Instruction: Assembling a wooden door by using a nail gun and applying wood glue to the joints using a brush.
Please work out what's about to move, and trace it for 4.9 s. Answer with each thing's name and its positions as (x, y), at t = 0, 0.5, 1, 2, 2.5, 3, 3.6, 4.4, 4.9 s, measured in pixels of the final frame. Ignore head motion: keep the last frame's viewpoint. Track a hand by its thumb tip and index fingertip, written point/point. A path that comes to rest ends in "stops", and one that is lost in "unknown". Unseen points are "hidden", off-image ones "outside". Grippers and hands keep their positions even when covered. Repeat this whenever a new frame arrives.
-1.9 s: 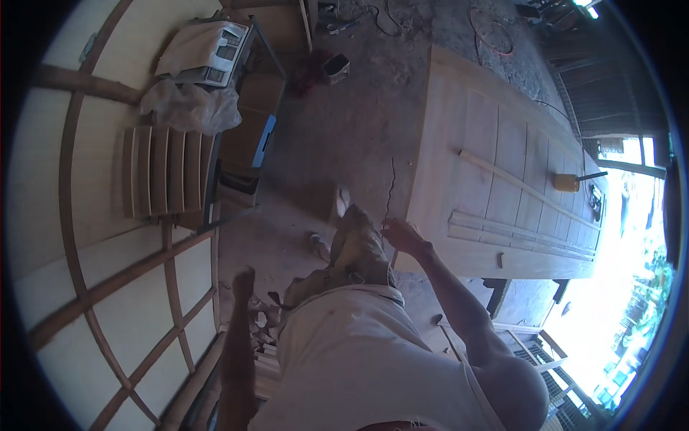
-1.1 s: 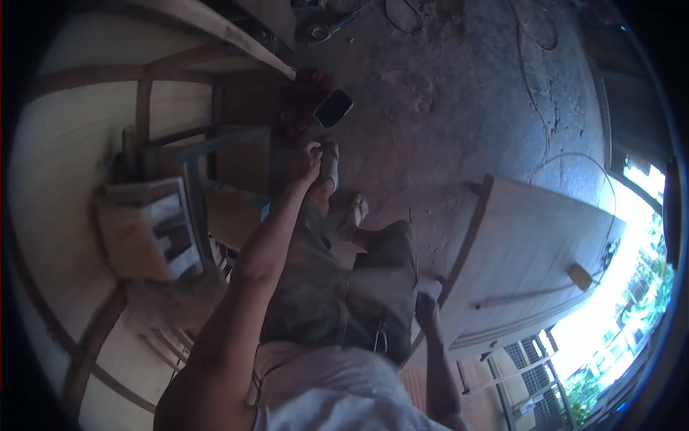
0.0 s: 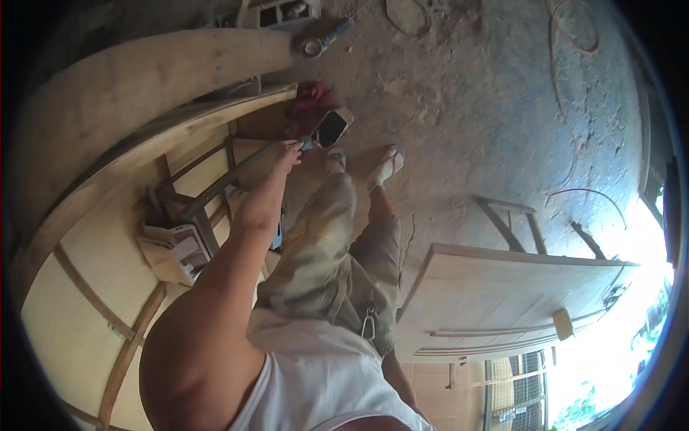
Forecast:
small black block: (307, 143) (310, 57) hidden hidden hidden hidden hidden hidden hidden
left hand: (301, 143)/(299, 143) (308, 64)/(309, 61) unknown
right hand: (407, 179)/(409, 180) (491, 206)/(493, 209) unknown

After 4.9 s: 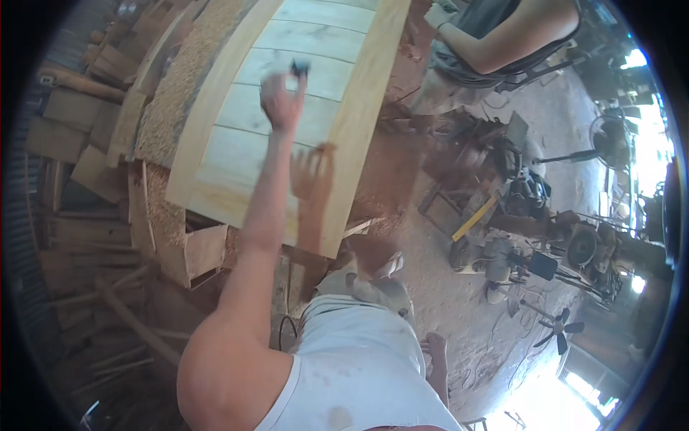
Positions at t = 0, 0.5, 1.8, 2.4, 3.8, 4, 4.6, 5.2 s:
small black block: (299, 68) (297, 164) (465, 360) (391, 395) (460, 426) outside hidden hidden
left hand: (305, 75)/(294, 77) (301, 176)/(293, 173) (465, 351)/(465, 347) (459, 309)/(455, 303) (520, 371)/(520, 367) (533, 387)/(532, 384) (506, 407)/(506, 404) outside
right hand: (423, 338)/(422, 339) (438, 327)/(434, 329) (472, 366)/(469, 359) (395, 396)/(391, 394) (460, 428)/(459, 426) outside (454, 429)/(451, 428) outside

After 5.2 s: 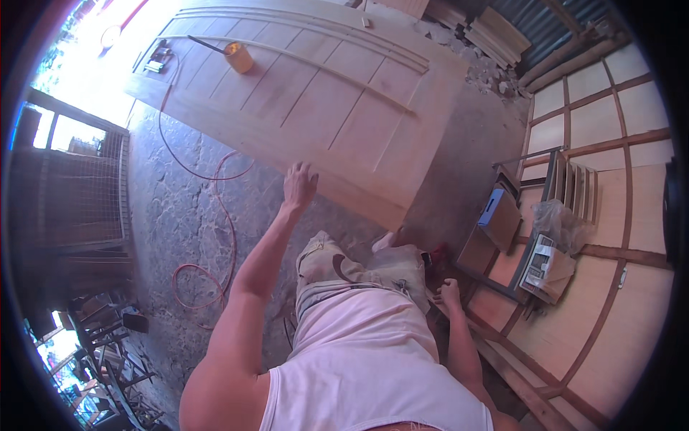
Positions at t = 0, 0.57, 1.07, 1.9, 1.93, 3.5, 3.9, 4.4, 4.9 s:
small wooden block: (366, 22) (366, 22) (366, 22) (366, 22) (366, 22) (334, 21) (324, 18) (235, 5) (220, 23)
left hand: (316, 178)/(309, 166) (351, 171)/(320, 157) (338, 174)/(310, 165) (414, 61)/(399, 57) (414, 60)/(399, 58) (340, 34)/(334, 37) (333, 30)/(330, 34) (243, 12)/(239, 16) (227, 30)/(224, 34)
right hand: (444, 283)/(444, 280) (481, 243)/(479, 248) (494, 134)/(490, 135) (518, 110)/(518, 113) (517, 106)/(517, 109) outside outside outside outside

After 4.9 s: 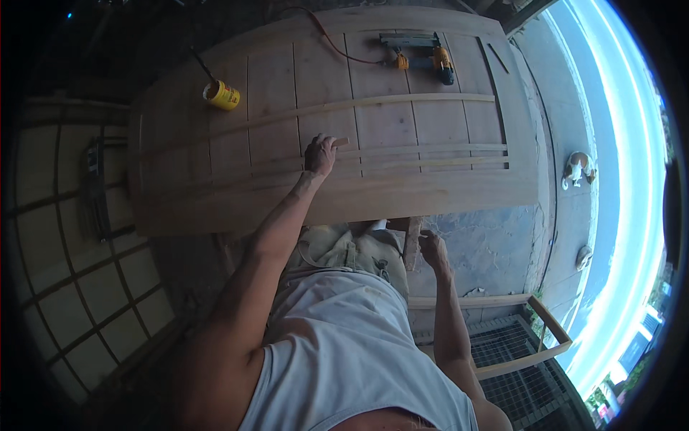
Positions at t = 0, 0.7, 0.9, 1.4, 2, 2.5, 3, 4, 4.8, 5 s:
small wooden block: (339, 142) (319, 139) stops
long thin wooden strip: (301, 112) (275, 130) (279, 130) (308, 202) (308, 203) (303, 210) (317, 220) stops
yellow glue can: (222, 96) (222, 96) (222, 96) (222, 96) (222, 96) (222, 96) (224, 92) (238, 141) (232, 139) (232, 139)
wooden glue brush stick: (205, 69) (205, 69) (205, 69) (205, 69) (205, 69) (205, 69) (225, 65) (246, 126) (240, 167) (242, 162)
left hand: (336, 147)/(335, 138) (226, 138)/(219, 135) (228, 137)/(221, 130) (235, 208)/(234, 203) (233, 222)/(227, 211) (221, 194)/(210, 182) (235, 92)/(214, 84) (248, 151)/(232, 128) (242, 155)/(218, 137) (240, 170)/(214, 152)
right hand: (421, 237)/(421, 233) (369, 114)/(366, 101) (366, 111)/(362, 102) (402, 190)/(401, 191) (394, 193)/(397, 187) (304, 188)/(307, 183) (223, 77)/(224, 72) (242, 133)/(244, 131) (244, 181)/(255, 192) (248, 172)/(255, 171)

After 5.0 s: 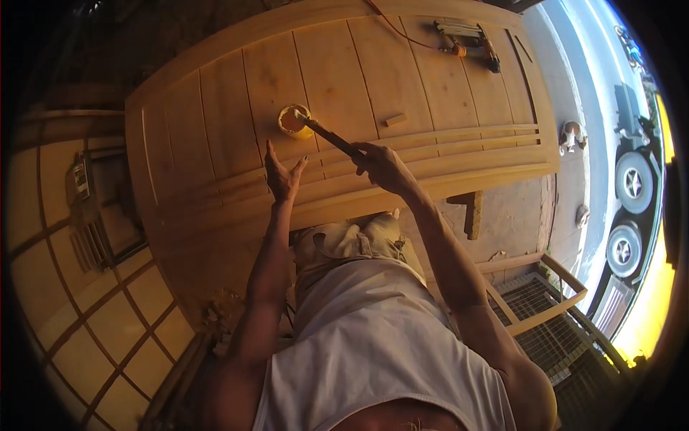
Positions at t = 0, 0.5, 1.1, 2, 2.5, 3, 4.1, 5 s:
long thin wooden strip: (344, 193) (344, 193) (344, 193) (397, 149) (387, 153) stops
wooden glue brush stick: (342, 145) (336, 113) (403, 165) (536, 182) (534, 186) (530, 183) (509, 186) (507, 190)
left hand: (305, 157)/(269, 139) (310, 127)/(281, 117) (321, 180)/(312, 169) (421, 174)/(423, 167) stops
right hand: (352, 156)/(351, 155) (324, 116)/(326, 114) (414, 184)/(401, 184) (534, 191)/(534, 187) (532, 196)/(534, 191) (530, 195)/(530, 189) (505, 200)/(508, 194) (503, 206)/(508, 198)

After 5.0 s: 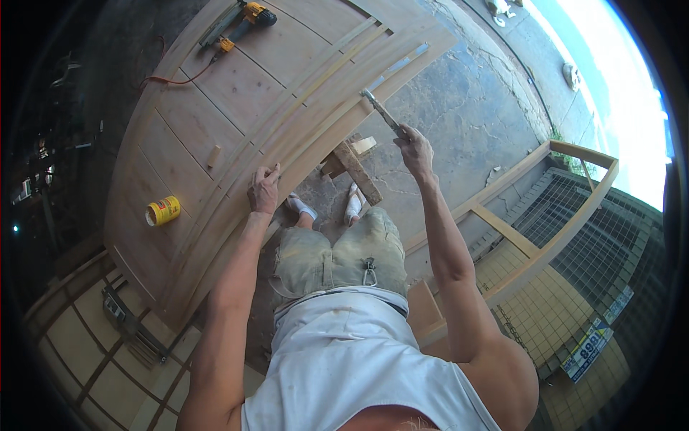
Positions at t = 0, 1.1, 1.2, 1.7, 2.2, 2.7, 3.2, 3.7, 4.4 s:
long thin wooden strip: (285, 159) (294, 160) (295, 158) (280, 202) (280, 202) (280, 202) (280, 202) (277, 186) (269, 183)
wooden glue brush stick: (388, 117) (384, 119) (375, 131) (246, 157) (158, 199) (162, 188) (164, 221) (307, 177) (349, 154)
left hand: (277, 176)/(280, 167) (280, 174)/(283, 167) (281, 173)/(284, 168) (278, 179)/(267, 163) (177, 204)/(159, 212) (171, 204)/(158, 206) (177, 206)/(159, 209) (223, 247)/(212, 238) (219, 245)/(216, 238)
right hand: (396, 138)/(399, 125) (395, 140)/(394, 133) (390, 145)/(389, 138) (274, 168)/(268, 158) (158, 210)/(160, 209) (159, 198)/(165, 193) (167, 225)/(176, 221) (318, 194)/(319, 182) (356, 169)/(359, 159)

